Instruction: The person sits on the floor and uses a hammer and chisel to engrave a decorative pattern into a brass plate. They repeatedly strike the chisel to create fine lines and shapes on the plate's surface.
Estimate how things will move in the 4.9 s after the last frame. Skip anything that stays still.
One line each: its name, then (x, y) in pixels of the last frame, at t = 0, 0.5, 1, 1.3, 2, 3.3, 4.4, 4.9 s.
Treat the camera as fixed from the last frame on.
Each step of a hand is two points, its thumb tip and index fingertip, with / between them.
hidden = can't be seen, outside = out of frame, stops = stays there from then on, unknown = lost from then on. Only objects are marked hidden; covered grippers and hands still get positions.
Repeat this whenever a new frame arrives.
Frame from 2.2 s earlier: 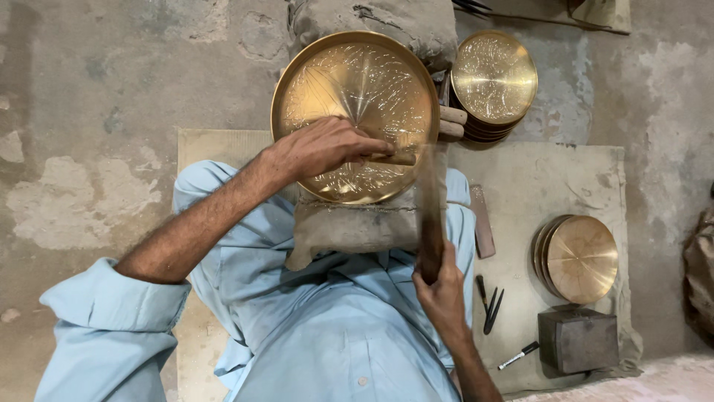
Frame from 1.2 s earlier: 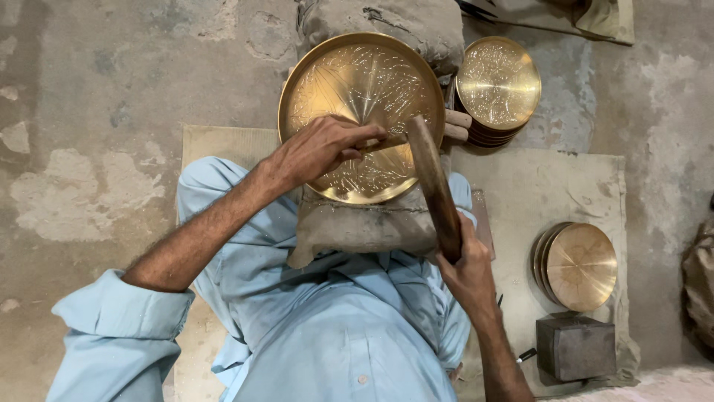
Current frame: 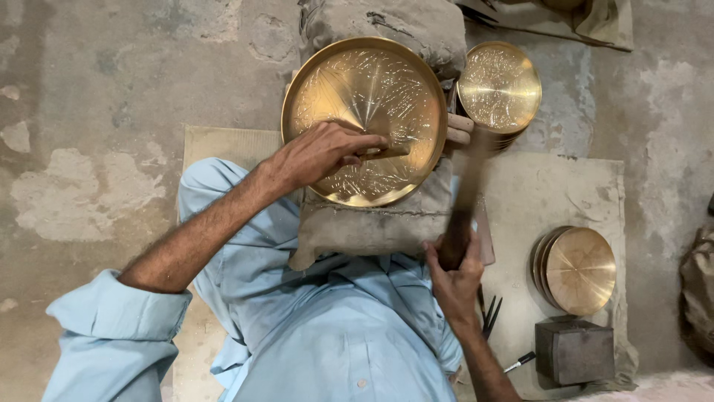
small chisel: (383, 153) (381, 159) (375, 153) (373, 151) (372, 154) (371, 160) (338, 132) (319, 130)
wooden mallet stick: (465, 202) (464, 207) (467, 200) (481, 195) (444, 206) (435, 208) (452, 115) (411, 117)
left hand: (359, 161)/(391, 139) (354, 160)/(388, 143) (355, 163)/(381, 142) (353, 164)/(378, 135) (351, 163)/(380, 143) (345, 166)/(376, 151) (331, 155)/(338, 120) (326, 152)/(314, 118)
right hand: (430, 242)/(457, 223) (428, 246)/(454, 229) (431, 242)/(452, 228) (431, 239)/(457, 223) (418, 253)/(444, 227) (420, 256)/(442, 229) (449, 184)/(482, 128) (447, 141)/(432, 83)

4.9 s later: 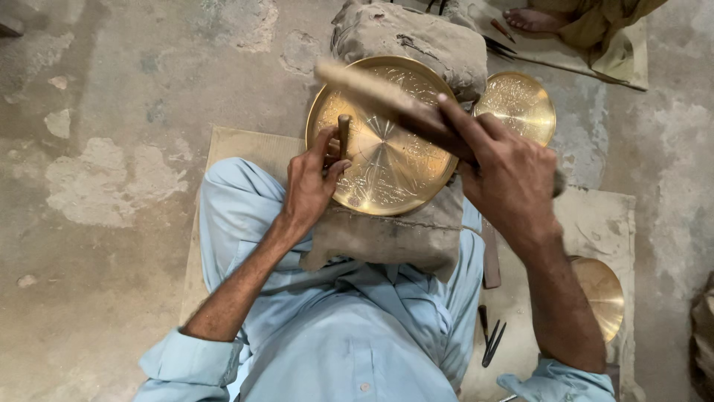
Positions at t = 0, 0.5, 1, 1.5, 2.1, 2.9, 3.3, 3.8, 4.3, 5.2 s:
large engraved brass plate: (383, 136) (383, 136) (381, 134) (395, 137) (388, 155) (395, 143) (404, 118) (402, 117) (392, 131) (392, 131)
small chisel: (344, 138) (333, 150) (249, 172) (260, 164) (266, 159) (313, 109) (317, 88) (327, 76) (263, 102) (313, 127)
wooden mallet stick: (435, 126) (436, 145) (455, 127) (480, 33) (507, 67) (384, 309) stops
thin rope: (402, 223) (402, 223) (402, 223) (402, 223) (402, 223) (427, 209) (441, 202) (411, 229) (424, 217) (407, 214)
left hand: (348, 160)/(340, 127) (336, 162)/(335, 135) (267, 187)/(243, 163) (281, 186)/(256, 158) (290, 157)/(285, 155) (334, 100)/(324, 121) (338, 74)/(334, 98) (348, 63)/(329, 90) (281, 96)/(264, 83) (334, 150)/(299, 110)
right hand: (464, 154)/(453, 99) (470, 182)/(465, 130) (441, 180)/(461, 156) (465, 97)/(487, 79) (474, 133)/(493, 119) (464, 213)/(465, 203) (437, 211)/(440, 203) (415, 240)/(427, 235) (450, 246)/(453, 236) (416, 261)/(414, 247)

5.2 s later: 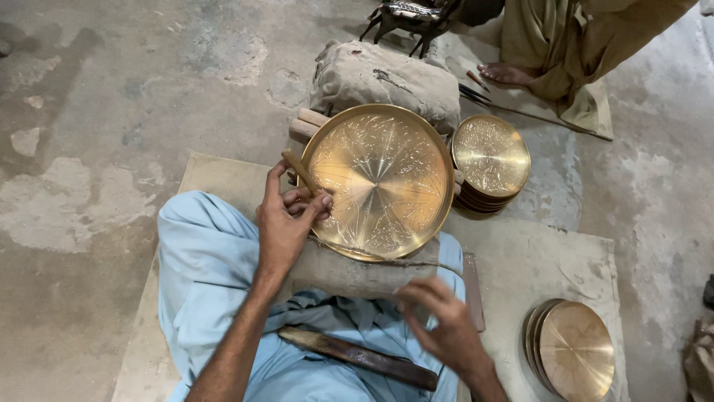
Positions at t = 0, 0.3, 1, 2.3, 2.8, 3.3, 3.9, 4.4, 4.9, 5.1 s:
small chisel: (303, 176) (322, 176) (336, 172) (338, 175) (344, 176) (347, 175) (352, 178) (355, 181) (353, 182) (349, 182)
wooden mallet stick: (358, 356) (354, 353) (461, 238) (446, 143) (456, 153) (460, 157) (438, 129) (439, 132) (438, 136) (455, 155)
left hand: (323, 198)/(291, 160) (340, 197)/(313, 157) (347, 193)/(334, 162) (349, 193)/(335, 165) (353, 200)/(342, 167) (351, 200)/(345, 168) (354, 203)/(349, 171) stops
right hand: (401, 309)/(399, 294) (365, 369)/(354, 342) (474, 286)/(479, 255) (454, 157)/(421, 116) (465, 171)/(430, 127) (468, 174)/(436, 130) (462, 176)/(458, 115) (467, 174)/(460, 115) (461, 169)/(452, 110) (470, 173)/(435, 128)

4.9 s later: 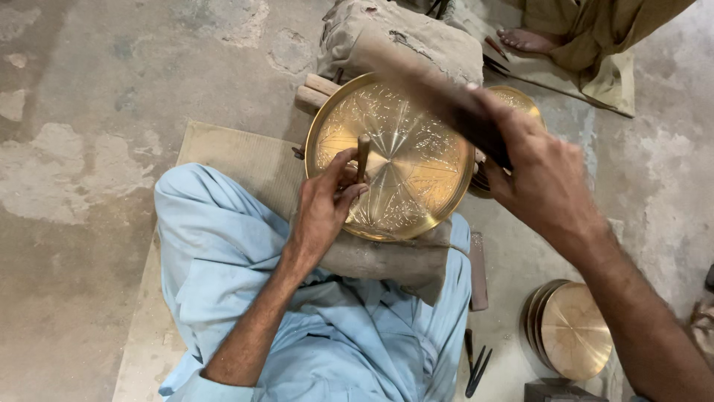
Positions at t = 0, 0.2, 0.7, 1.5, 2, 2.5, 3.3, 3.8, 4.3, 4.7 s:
small chisel: (363, 160) (359, 160) (356, 162) (350, 152) (350, 151) (358, 151) (362, 153) (363, 159) (357, 160) (348, 161)
wooden mallet stick: (463, 114) (479, 136) (479, 139) (477, 135) (442, 102) (455, 101) (480, 148) (468, 130) (455, 111) (483, 140)
left hand: (364, 187)/(357, 149) (364, 186)/(357, 153) (364, 189)/(354, 155) (355, 174)/(347, 137) (359, 175)/(346, 139) (362, 177)/(355, 142) (362, 180)/(360, 146) (363, 185)/(360, 150) (361, 184)/(354, 151) (350, 179)/(342, 146)
right hand: (484, 152)/(482, 86) (492, 156)/(460, 105) (492, 155)/(466, 106) (490, 168)/(478, 108) (482, 146)/(466, 78) (485, 152)/(484, 85) (487, 165)/(464, 119) (489, 161)/(475, 102) (491, 157)/(483, 96) (509, 160)/(467, 113)

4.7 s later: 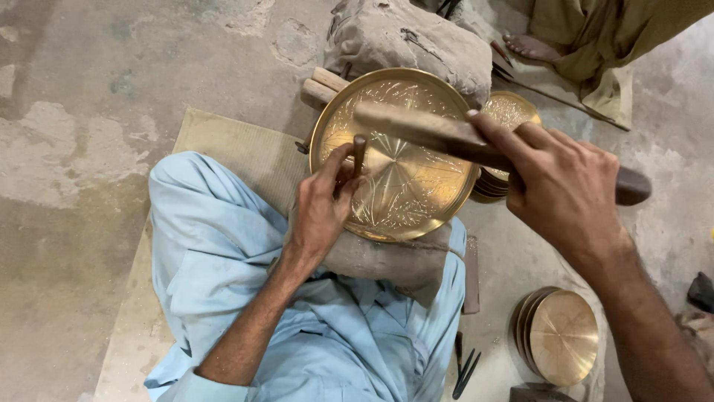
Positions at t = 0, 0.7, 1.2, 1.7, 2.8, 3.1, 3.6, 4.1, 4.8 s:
small chisel: (358, 160) (357, 152) (355, 152) (353, 153) (353, 158) (354, 151) (381, 154) (376, 149) (374, 151)
wooden mallet stick: (499, 150) (486, 139) (490, 133) (495, 133) (471, 130) (494, 138) (487, 167) (482, 133) (495, 162)
left hand: (359, 178)/(354, 144) (357, 176)/(353, 139) (360, 175)/(352, 144) (361, 178)/(349, 149) (363, 181)/(345, 151) (361, 173)/(349, 136) (368, 180)/(380, 140) (363, 174)/(375, 137) (368, 177)/(371, 135)
right hand: (523, 171)/(485, 121) (503, 170)/(483, 113) (495, 153)/(462, 107) (498, 147)/(455, 104) (487, 156)/(461, 96) (510, 167)/(489, 106) (488, 191)/(473, 140) (501, 179)/(504, 113) (505, 188)/(496, 133)

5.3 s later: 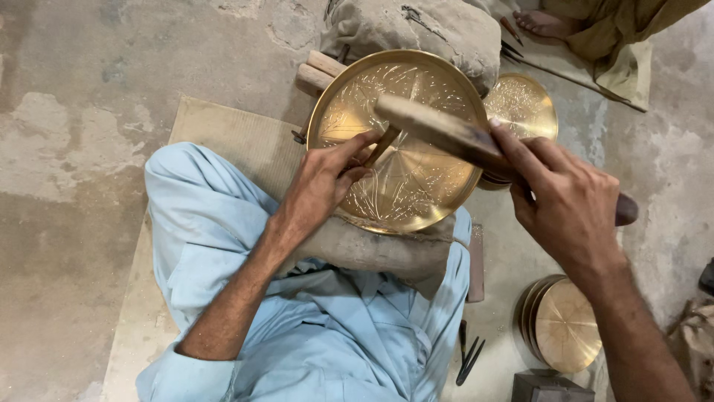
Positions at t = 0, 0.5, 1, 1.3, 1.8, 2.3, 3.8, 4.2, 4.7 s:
small chisel: (380, 147) (394, 158) (370, 139) (373, 141) (380, 147) (381, 149) (373, 146) (382, 152) (387, 157)
wooden mallet stick: (502, 159) (493, 178) (494, 177) (505, 126) (505, 127) (506, 129) (503, 145) (511, 164) (496, 173)
left hand: (367, 173)/(380, 133) (370, 182)/(394, 143) (370, 171)/(368, 124) (372, 172)/(371, 128) (371, 175)/(376, 132) (365, 174)/(378, 136) (371, 174)/(372, 135) (368, 177)/(380, 136) (369, 182)/(384, 143)
right hand: (512, 178)/(496, 130) (508, 203)/(505, 154) (502, 206)/(499, 156) (519, 181)/(536, 118) (514, 177)/(530, 114) (513, 178)/(535, 119) (514, 162)/(507, 109) (509, 175)/(497, 137) (514, 197)/(498, 142)

